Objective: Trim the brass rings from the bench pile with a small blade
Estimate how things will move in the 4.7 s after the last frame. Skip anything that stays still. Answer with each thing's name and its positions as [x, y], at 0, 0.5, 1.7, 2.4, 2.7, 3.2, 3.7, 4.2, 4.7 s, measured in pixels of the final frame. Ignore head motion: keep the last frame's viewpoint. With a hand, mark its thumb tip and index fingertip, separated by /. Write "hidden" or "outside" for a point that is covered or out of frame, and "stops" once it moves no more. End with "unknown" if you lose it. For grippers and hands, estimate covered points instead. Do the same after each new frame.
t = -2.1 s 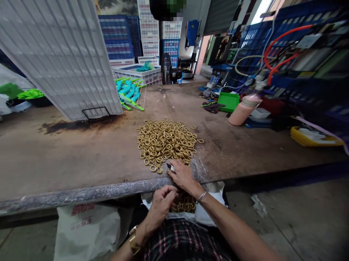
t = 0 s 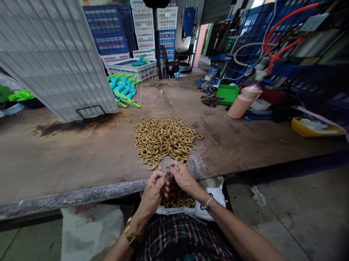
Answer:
small trimming blade: [176, 168] [168, 178] [165, 156] [169, 166] [169, 168] [166, 174] [162, 177] [162, 178] [159, 179]
brass ring: [166, 174] [164, 175] [150, 187] hidden hidden hidden hidden hidden hidden
brass ring: hidden hidden [162, 154] [161, 169] [162, 170] [162, 172] [159, 175] [156, 177] [156, 177]
left hand: [166, 175]/[164, 179] [165, 176]/[164, 179] [151, 173]/[153, 177] [162, 173]/[162, 172] [163, 172]/[164, 175] [160, 172]/[161, 177] [158, 176]/[159, 184] [153, 179]/[155, 186] [153, 178]/[154, 185]
right hand: [170, 168]/[168, 171] [172, 180]/[167, 180] [161, 156]/[160, 158] [162, 164]/[161, 168] [162, 166]/[163, 173] [167, 174]/[164, 175] [166, 177]/[163, 175] [164, 178]/[159, 178] [163, 178]/[160, 175]

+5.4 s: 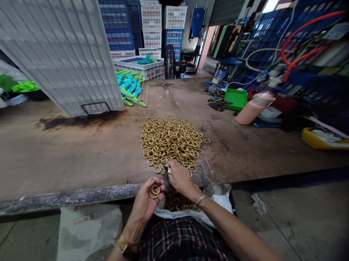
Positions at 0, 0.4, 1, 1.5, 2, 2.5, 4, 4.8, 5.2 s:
small trimming blade: [167, 170] [169, 176] [173, 176] [179, 176] [170, 184] [168, 171] [173, 174] [169, 182] [160, 171]
brass ring: hidden [162, 175] [165, 179] [168, 180] [167, 181] [158, 206] hidden hidden [151, 206]
brass ring: hidden hidden [164, 172] [164, 172] [164, 172] [164, 172] [165, 176] [166, 180] [153, 199]
left hand: [157, 179]/[157, 181] [161, 175]/[162, 179] [166, 180]/[166, 184] [167, 183]/[165, 188] [167, 182]/[166, 187] [162, 187]/[162, 196] [165, 177]/[166, 182] [167, 182]/[166, 189] [156, 185]/[157, 192]
right hand: [171, 171]/[168, 168] [165, 176]/[162, 176] [166, 176]/[166, 180] [172, 175]/[170, 180] [172, 187]/[166, 183] [172, 174]/[168, 171] [166, 173]/[165, 177] [172, 182]/[169, 179] [164, 173]/[161, 168]

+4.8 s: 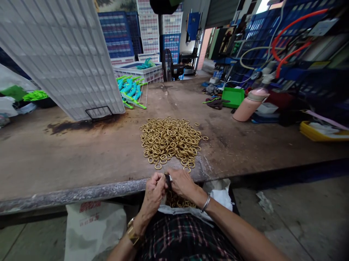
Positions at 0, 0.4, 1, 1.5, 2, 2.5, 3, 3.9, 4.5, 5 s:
small trimming blade: [169, 178] [160, 168] [160, 171] [171, 172] [173, 169] [177, 171] [171, 180] [186, 175] stops
brass ring: hidden [152, 199] [149, 192] hidden hidden hidden hidden hidden hidden hidden
brass ring: [166, 175] [153, 192] [150, 188] hidden hidden hidden hidden hidden hidden hidden
brass ring: [158, 166] [158, 166] [160, 171] [162, 175] [165, 175] [168, 176] [168, 177] [166, 190] hidden hidden
brass ring: [187, 169] [187, 169] [187, 169] [187, 169] [187, 169] [187, 169] [187, 169] [188, 169] [178, 175] [178, 178]
left hand: [165, 176]/[165, 184] [155, 179]/[157, 186] [151, 176]/[152, 179] [161, 171]/[161, 176] [164, 175]/[164, 180] [167, 176]/[167, 182] [168, 176]/[168, 184] [170, 180]/[171, 180] [177, 175]/[177, 174] [178, 176]/[178, 182]
right hand: [172, 178]/[168, 176] [164, 170]/[161, 165] [166, 171]/[160, 167] [163, 172]/[167, 180] [165, 170]/[167, 177] [171, 170]/[170, 176] [174, 183]/[169, 181] [192, 175]/[187, 171] [180, 174]/[183, 179] [179, 172]/[181, 179]

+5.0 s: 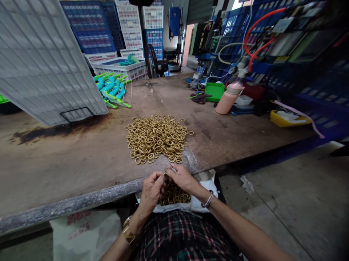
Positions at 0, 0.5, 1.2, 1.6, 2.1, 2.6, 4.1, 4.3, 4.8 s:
small trimming blade: [173, 169] [173, 173] [167, 179] [183, 160] [183, 160] [171, 171] [173, 166] [183, 159] [182, 158]
brass ring: [165, 176] [164, 174] [164, 176] [163, 191] [160, 186] hidden hidden hidden hidden
brass ring: hidden hidden hidden hidden [179, 160] [165, 169] [168, 180] [161, 189] [160, 186]
left hand: [165, 174]/[166, 179] [162, 174]/[163, 180] [165, 177]/[163, 184] [166, 177]/[169, 186] [165, 175]/[164, 177] [162, 170]/[161, 171] [167, 180]/[166, 188] [165, 175]/[165, 183] [163, 175]/[162, 179]
right hand: [166, 169]/[169, 176] [169, 172]/[167, 176] [170, 180]/[166, 178] [184, 162]/[183, 159] [182, 161]/[179, 160] [167, 170]/[166, 171] [178, 170]/[173, 167] [184, 161]/[181, 157] [182, 159]/[178, 156]

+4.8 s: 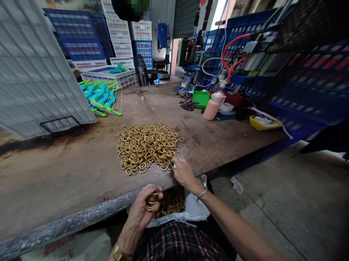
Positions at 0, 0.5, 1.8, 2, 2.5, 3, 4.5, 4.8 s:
small trimming blade: [174, 165] [169, 172] [163, 177] [162, 177] [159, 183] [167, 173] [166, 177] [165, 178]
brass ring: [171, 164] [158, 175] [157, 182] [155, 181] [156, 182] [161, 190] hidden hidden
left hand: [156, 187]/[155, 190] [155, 177]/[155, 175] [155, 181]/[156, 185] [154, 182]/[155, 188] [154, 182]/[155, 187] [159, 189]/[160, 197] [156, 183]/[157, 187] [157, 184]/[159, 188]
right hand: [174, 166]/[171, 164] [161, 173]/[161, 176] [157, 176]/[157, 181] [157, 176]/[156, 180] [163, 185]/[158, 183] [172, 176]/[168, 174] [159, 178]/[161, 181] [159, 177]/[159, 181]

